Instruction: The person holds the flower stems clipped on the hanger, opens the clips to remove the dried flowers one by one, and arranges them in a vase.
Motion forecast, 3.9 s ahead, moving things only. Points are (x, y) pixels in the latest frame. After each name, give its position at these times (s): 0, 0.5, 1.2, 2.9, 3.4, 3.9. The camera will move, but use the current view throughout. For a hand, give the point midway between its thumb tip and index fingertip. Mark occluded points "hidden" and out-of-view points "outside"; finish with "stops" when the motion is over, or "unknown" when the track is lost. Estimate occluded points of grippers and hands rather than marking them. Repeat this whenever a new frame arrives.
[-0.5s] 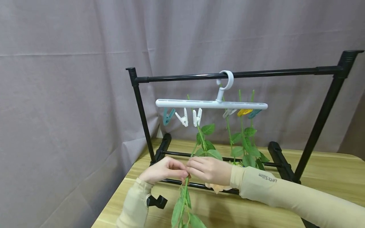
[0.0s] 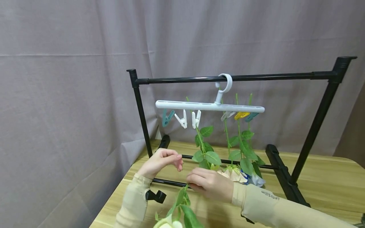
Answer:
cream-white rose with leafy stem: (180, 212) (201, 177) (258, 149) hidden hidden hidden
left hand: (189, 160) (204, 157) (243, 181) unknown

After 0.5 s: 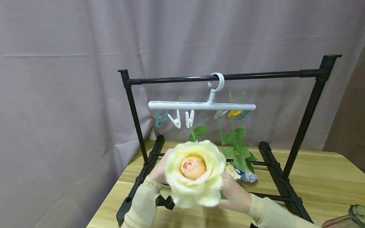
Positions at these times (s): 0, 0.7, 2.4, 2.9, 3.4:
cream-white rose with leafy stem: (196, 176) (250, 146) hidden hidden hidden
left hand: (199, 157) (238, 178) unknown

